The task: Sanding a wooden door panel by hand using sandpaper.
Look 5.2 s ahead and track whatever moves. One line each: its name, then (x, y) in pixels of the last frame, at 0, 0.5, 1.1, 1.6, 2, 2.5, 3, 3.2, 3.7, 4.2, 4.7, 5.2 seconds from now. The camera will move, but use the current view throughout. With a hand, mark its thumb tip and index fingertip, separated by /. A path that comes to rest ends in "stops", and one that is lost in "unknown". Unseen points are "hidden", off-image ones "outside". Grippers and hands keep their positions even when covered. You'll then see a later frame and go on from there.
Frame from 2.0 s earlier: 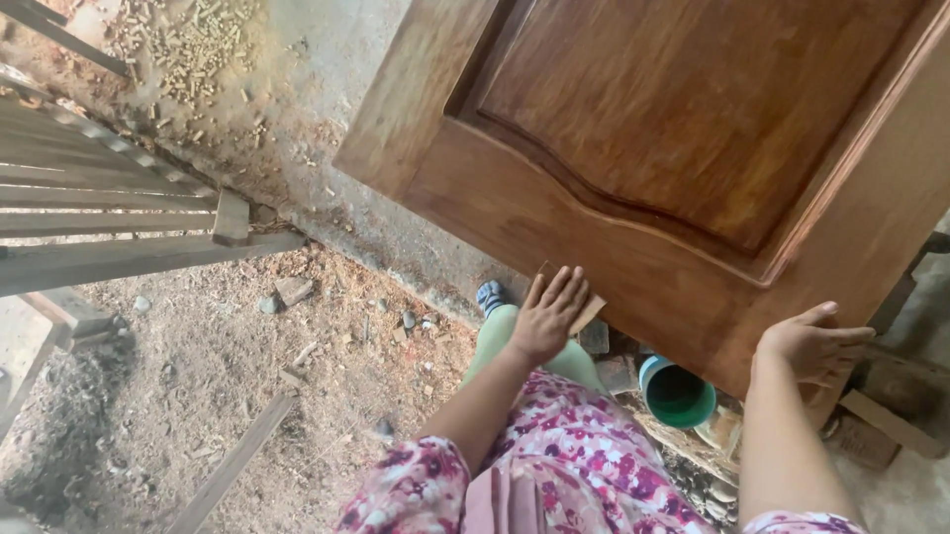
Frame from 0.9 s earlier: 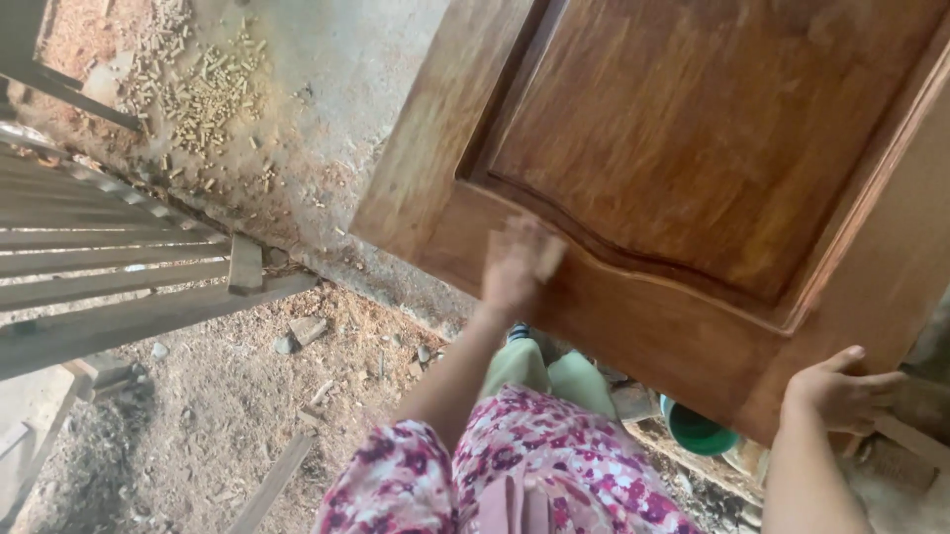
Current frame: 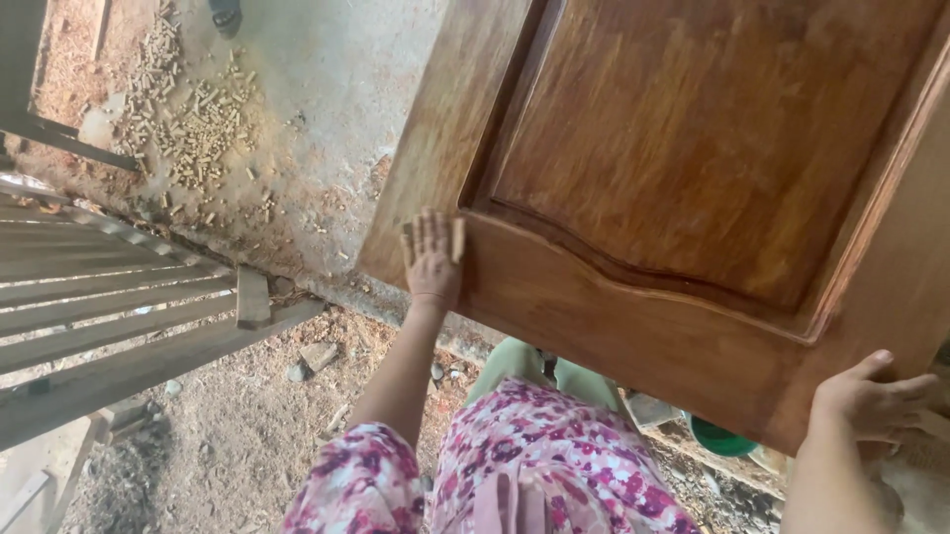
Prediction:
small folded brown sandpaper: (441, 239) (597, 309) (709, 336) (599, 323) (729, 384) (765, 410) (685, 371) (764, 395) (728, 383) (691, 386) (685, 392) (721, 431)
left hand: (442, 252)/(454, 210) (568, 306)/(609, 279) (699, 348)/(731, 320) (576, 324)/(629, 304) (713, 406)/(765, 391) (742, 429)/(797, 420) (663, 382)/(712, 379) (743, 401)/(787, 393) (711, 398)/(760, 389) (675, 409)/(722, 399) (662, 429)/(713, 413) (679, 434)/(747, 437)

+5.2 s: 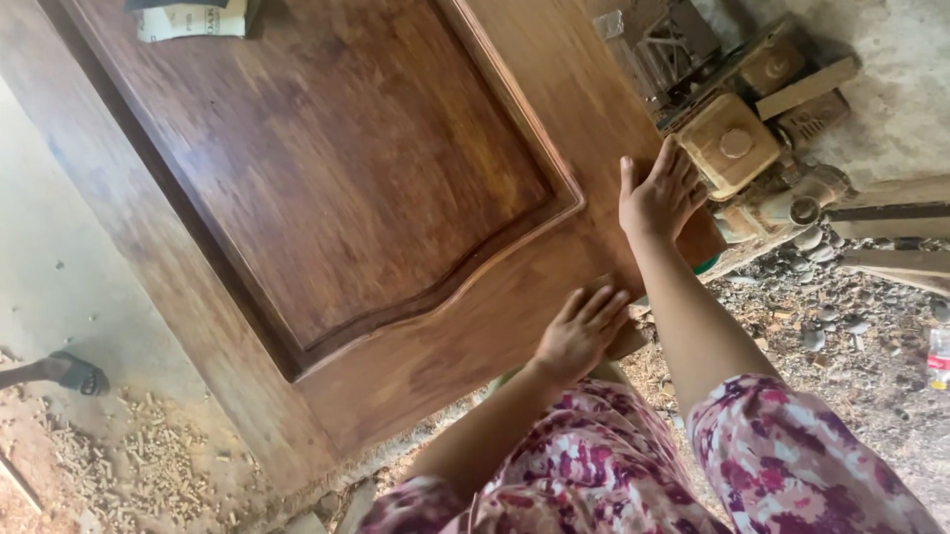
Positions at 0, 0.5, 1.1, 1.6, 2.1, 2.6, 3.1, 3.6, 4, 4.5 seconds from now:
small folded brown sandpaper: (615, 322) (635, 322) (627, 309) (566, 320) (528, 342) (559, 276) (553, 271) (361, 396) (512, 308) (397, 376)
left hand: (596, 354)/(630, 309) (624, 340)/(655, 309) (615, 327)/(644, 290) (570, 344)/(581, 295) (556, 371)/(540, 307) (555, 287)/(572, 247) (549, 278)/(560, 238) (372, 391)/(345, 371) (488, 333)/(492, 282) (403, 367)/(360, 364)

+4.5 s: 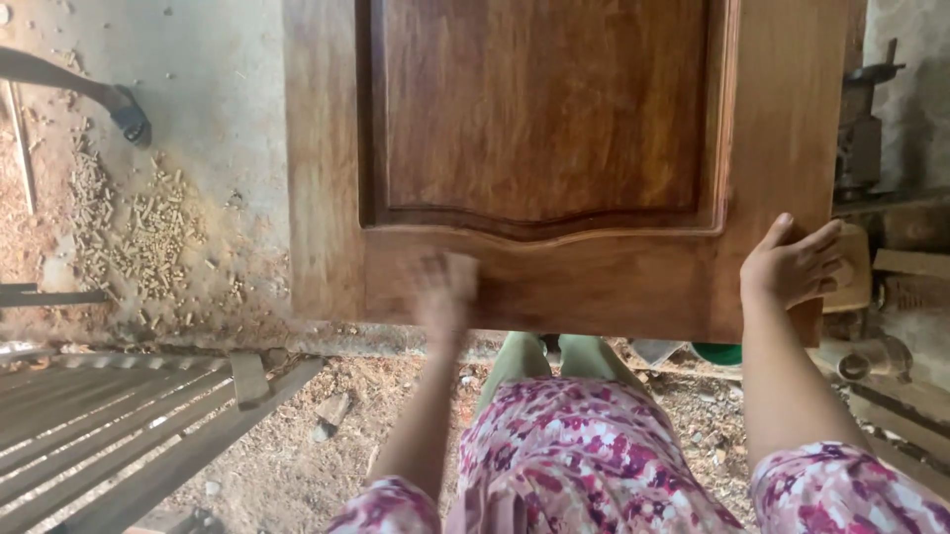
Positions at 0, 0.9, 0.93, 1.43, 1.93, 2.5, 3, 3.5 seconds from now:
small folded brown sandpaper: (453, 277) (549, 328) (518, 319) (636, 344) (686, 331) (678, 288) (466, 273) (605, 254)
left hand: (459, 274)/(431, 247) (526, 340)/(550, 304) (505, 331)/(517, 299) (610, 359)/(634, 317) (683, 349)/(675, 332) (462, 288)/(449, 249) (364, 253)/(340, 221) (287, 214)/(271, 219)
right hand: (788, 214)/(845, 222) (828, 294)/(860, 285) (837, 308)/(867, 300) (820, 394)/(838, 389) (701, 356)/(715, 317) (676, 313)/(679, 309) (452, 289)/(461, 281) (572, 258)/(595, 244)

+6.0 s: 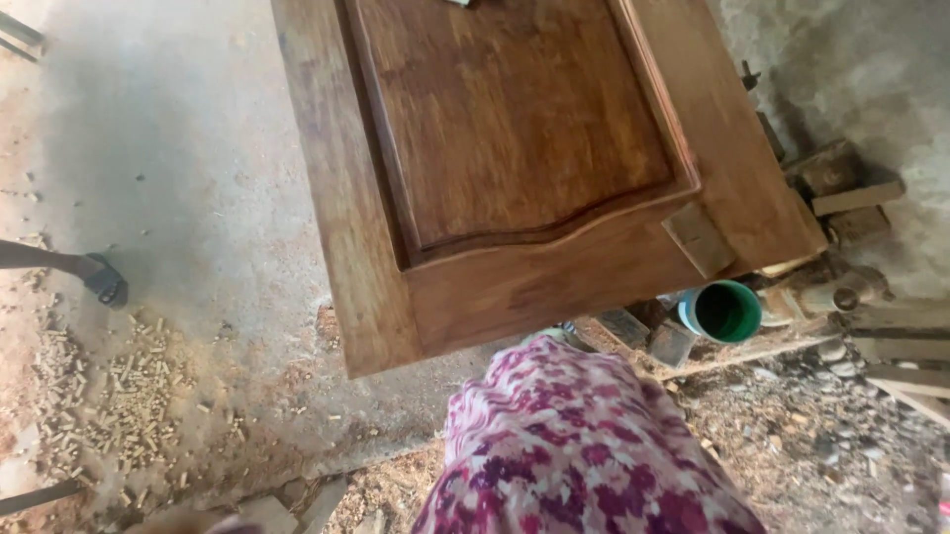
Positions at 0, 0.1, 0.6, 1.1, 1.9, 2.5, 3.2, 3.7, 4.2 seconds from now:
small folded brown sandpaper: (698, 240) (698, 240) (676, 253) (690, 240) (654, 198) (668, 200) (615, 209) (623, 220) (648, 218)
left hand: (330, 179)/(331, 150) (339, 179)/(343, 151) (369, 250)/(373, 231) (346, 271)/(315, 292) (353, 275)/(326, 294) stops
right hand: (892, 222)/(891, 179) (809, 235)/(814, 194) (628, 265)/(649, 219) (655, 237)/(688, 209) (637, 228)/(636, 212) (669, 235)/(648, 204) (598, 223)/(596, 225) (627, 233)/(616, 226) (627, 214)/(640, 196)

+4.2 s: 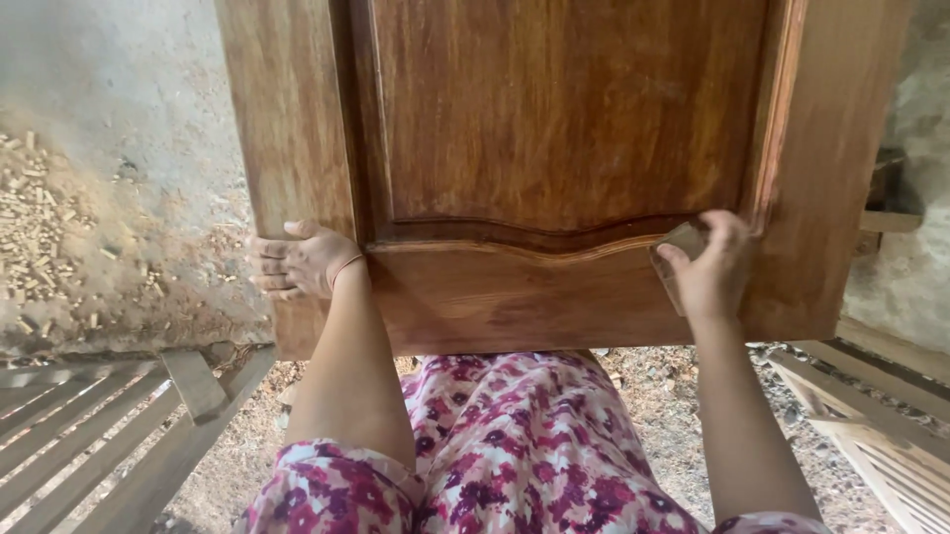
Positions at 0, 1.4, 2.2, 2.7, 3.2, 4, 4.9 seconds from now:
small folded brown sandpaper: (683, 264) (691, 255) (760, 260) (630, 252) (588, 256) (532, 244) (474, 229)
right hand: (659, 241)/(683, 223) (638, 240)/(628, 243) (688, 242)/(688, 241) (569, 258)/(566, 252) (545, 257)/(528, 261) (524, 242)/(500, 240) (438, 227)/(435, 235)

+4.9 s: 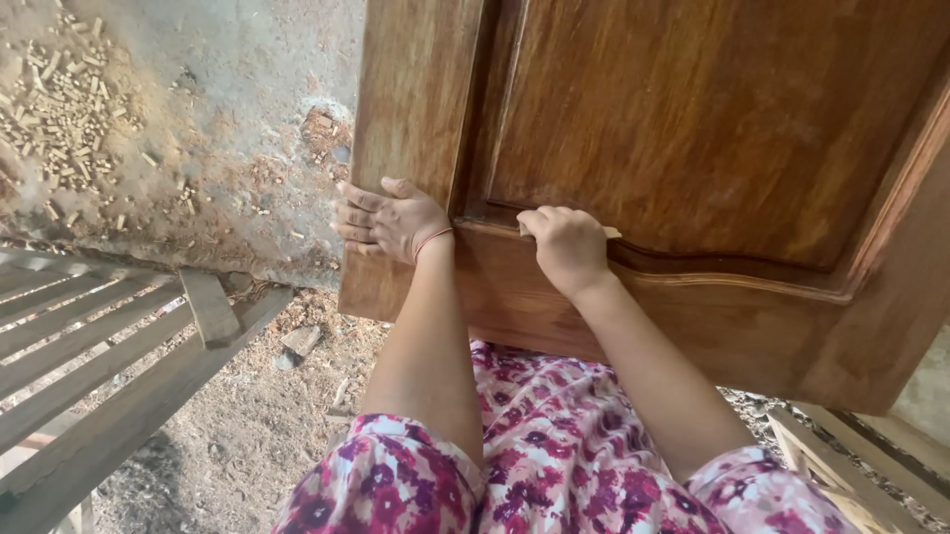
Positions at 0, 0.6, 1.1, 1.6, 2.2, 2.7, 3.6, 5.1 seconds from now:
small folded brown sandpaper: (572, 231) (571, 230) (583, 232) (646, 257) (567, 237) (624, 249) (561, 220) (541, 219)
right hand: (535, 220)/(528, 228) (532, 224)/(526, 233) (537, 221)/(529, 230) (620, 248)/(619, 245) (517, 227)/(514, 232) (610, 244)/(610, 243) (554, 204)/(547, 214) (531, 206)/(537, 213)

